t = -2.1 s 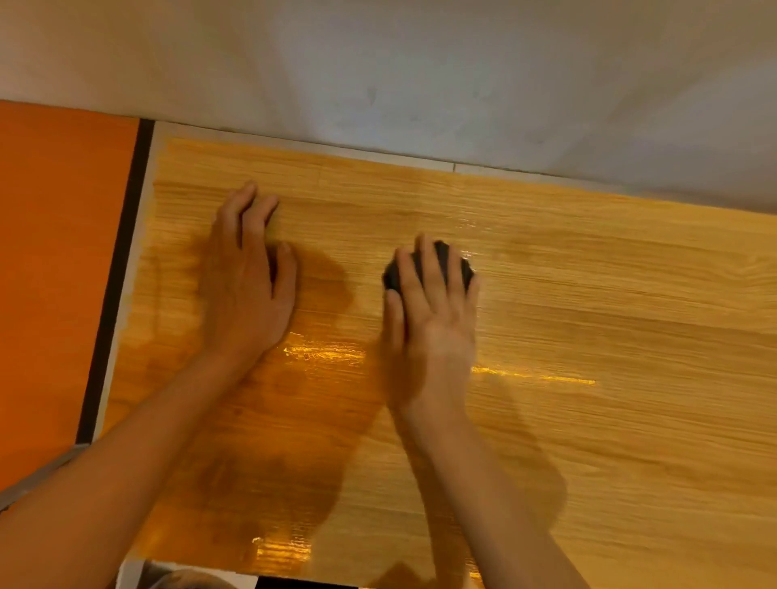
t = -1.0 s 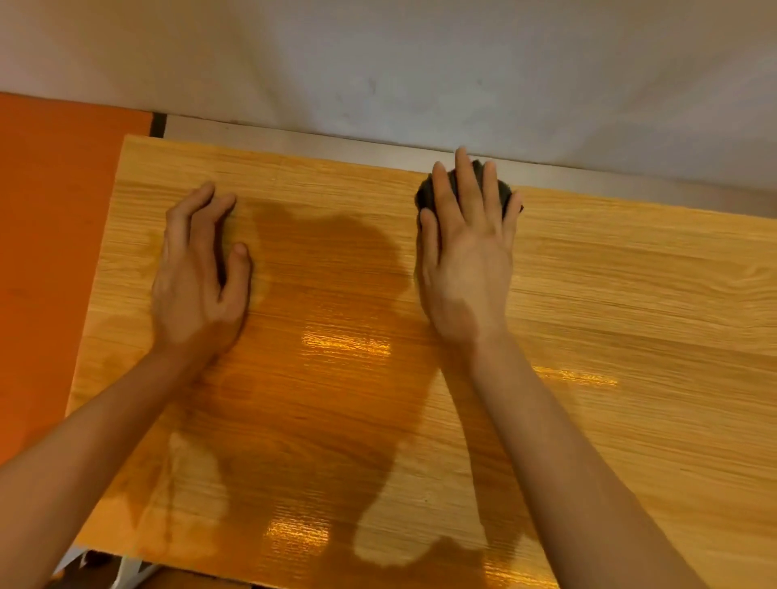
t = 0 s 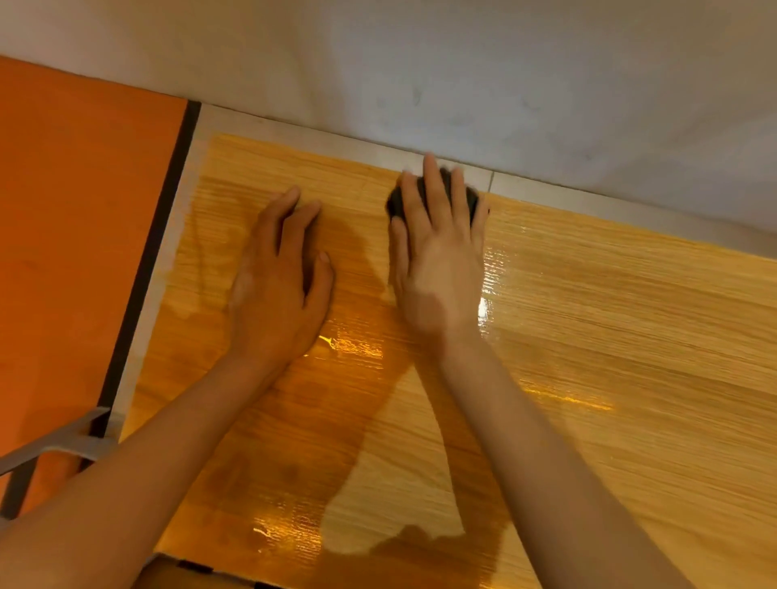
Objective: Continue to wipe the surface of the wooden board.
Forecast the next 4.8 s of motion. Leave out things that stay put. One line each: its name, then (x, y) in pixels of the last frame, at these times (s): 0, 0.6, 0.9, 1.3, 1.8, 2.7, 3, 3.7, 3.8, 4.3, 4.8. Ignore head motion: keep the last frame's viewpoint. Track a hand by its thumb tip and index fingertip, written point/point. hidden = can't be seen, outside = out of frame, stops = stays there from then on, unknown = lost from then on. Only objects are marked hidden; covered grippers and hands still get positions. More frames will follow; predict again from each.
dark gray cleaning cloth: (435, 199) (577, 229) (407, 173) (454, 176) (445, 186) (342, 217) (337, 194) (270, 245) (267, 237) (230, 250) (216, 198)
left hand: (322, 248)/(308, 205) (324, 248)/(312, 207) (324, 250)/(311, 208) (322, 250)/(311, 204) (288, 279)/(269, 224) (251, 300)/(229, 246) (247, 298)/(228, 243) (247, 301)/(221, 244) (248, 301)/(219, 242) (229, 364)/(190, 314) (224, 357)/(186, 309)
right hand: (402, 218)/(413, 177) (560, 234)/(573, 197) (385, 164)/(402, 143) (437, 156)/(455, 175) (429, 163)/(437, 177) (319, 233)/(325, 191) (308, 200)/(321, 159) (251, 265)/(247, 217) (249, 257)/(243, 212) (212, 274)/(201, 235) (192, 219)/(185, 186)

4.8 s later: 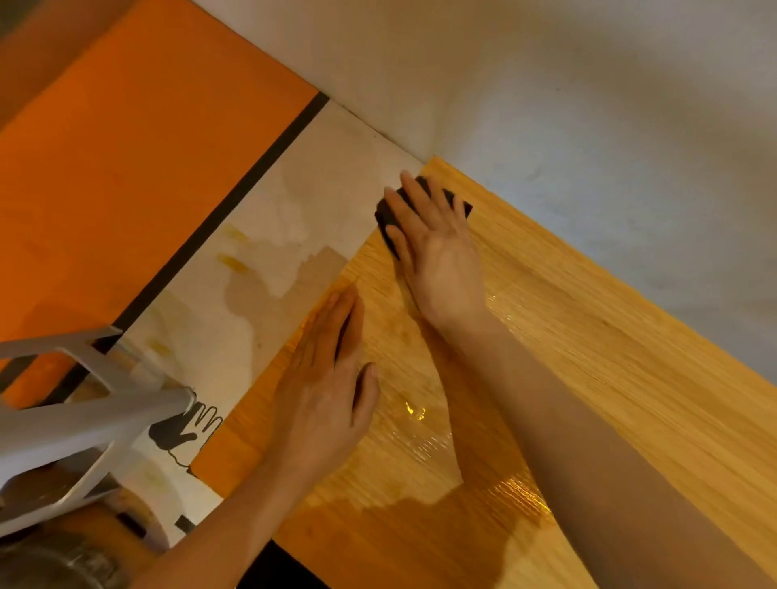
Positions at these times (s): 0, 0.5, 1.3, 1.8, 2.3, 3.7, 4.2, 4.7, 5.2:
dark gray cleaning cloth: (420, 214) (458, 172) (361, 255) (326, 305) (352, 316) (483, 412) (423, 365) (386, 369) (402, 335)
left hand: (372, 356)/(352, 298) (373, 356)/(355, 297) (369, 356)/(349, 303) (305, 417)/(281, 360) (304, 414)/(282, 357) (299, 413)/(278, 357) (299, 412)/(277, 355) (303, 408)/(276, 356) (264, 456)/(236, 406)
right hand: (395, 224)/(394, 192) (445, 160)/(444, 150) (323, 272)/(326, 274) (288, 323)/(296, 321) (327, 333)/(319, 289) (470, 422)/(459, 375) (417, 382)/(399, 341) (370, 392)/(351, 358) (384, 353)/(366, 317)

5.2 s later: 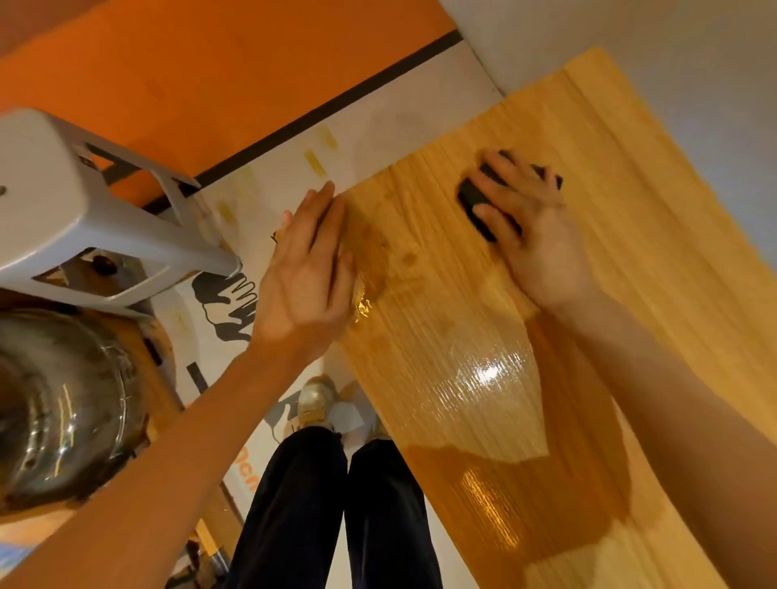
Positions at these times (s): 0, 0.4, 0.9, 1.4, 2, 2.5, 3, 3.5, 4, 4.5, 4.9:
dark gray cleaning cloth: (505, 194) (421, 222) (365, 197) (324, 214) (404, 279) (372, 282) (364, 339) (362, 293) (332, 256) (310, 250) (346, 333)
left hand: (344, 246)/(334, 197) (320, 272)/(300, 224) (320, 269)/(300, 223) (314, 287)/(282, 241) (314, 286)/(281, 236) (314, 285)/(285, 236) (314, 283)/(277, 232) (305, 278)/(261, 225) (283, 282)/(264, 228) (255, 268)/(266, 222) (280, 313)/(283, 272)
right hand: (482, 203)/(476, 168) (401, 241)/(388, 206) (351, 211)/(338, 181) (294, 196)/(300, 201) (379, 299)/(370, 257) (353, 301)/(343, 262) (337, 356)/(338, 307) (339, 305)/(340, 261) (314, 269)/(309, 229) (289, 269)/(296, 222) (346, 361)/(322, 304)

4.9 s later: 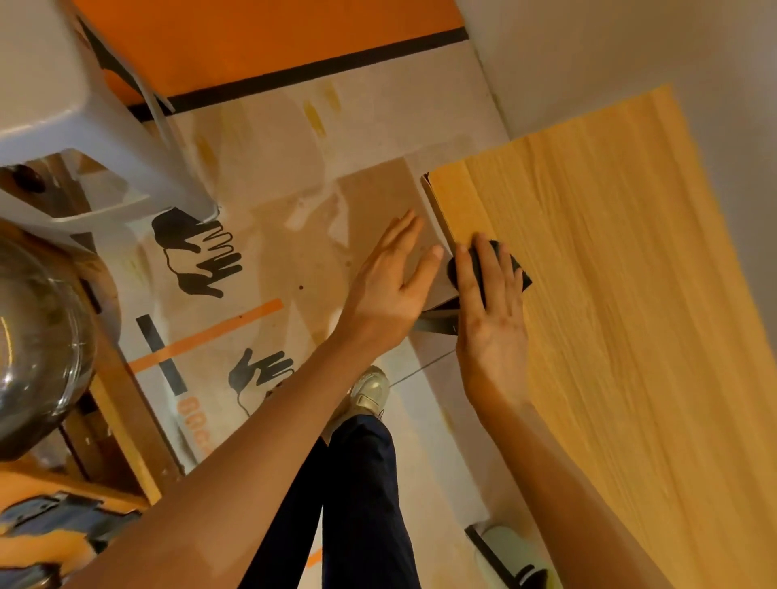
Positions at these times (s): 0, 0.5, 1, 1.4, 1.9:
dark gray cleaning cloth: (488, 274) (546, 380) (678, 428) (625, 422) (589, 372)
left hand: (434, 248)/(417, 213) (512, 328)/(497, 277) (687, 390)/(672, 375) (626, 400)/(623, 369) (593, 356)/(618, 329)
right hand: (474, 302)/(473, 246) (533, 400)/(550, 341) (738, 405)/(676, 396) (654, 421)/(636, 420) (610, 390)/(578, 404)

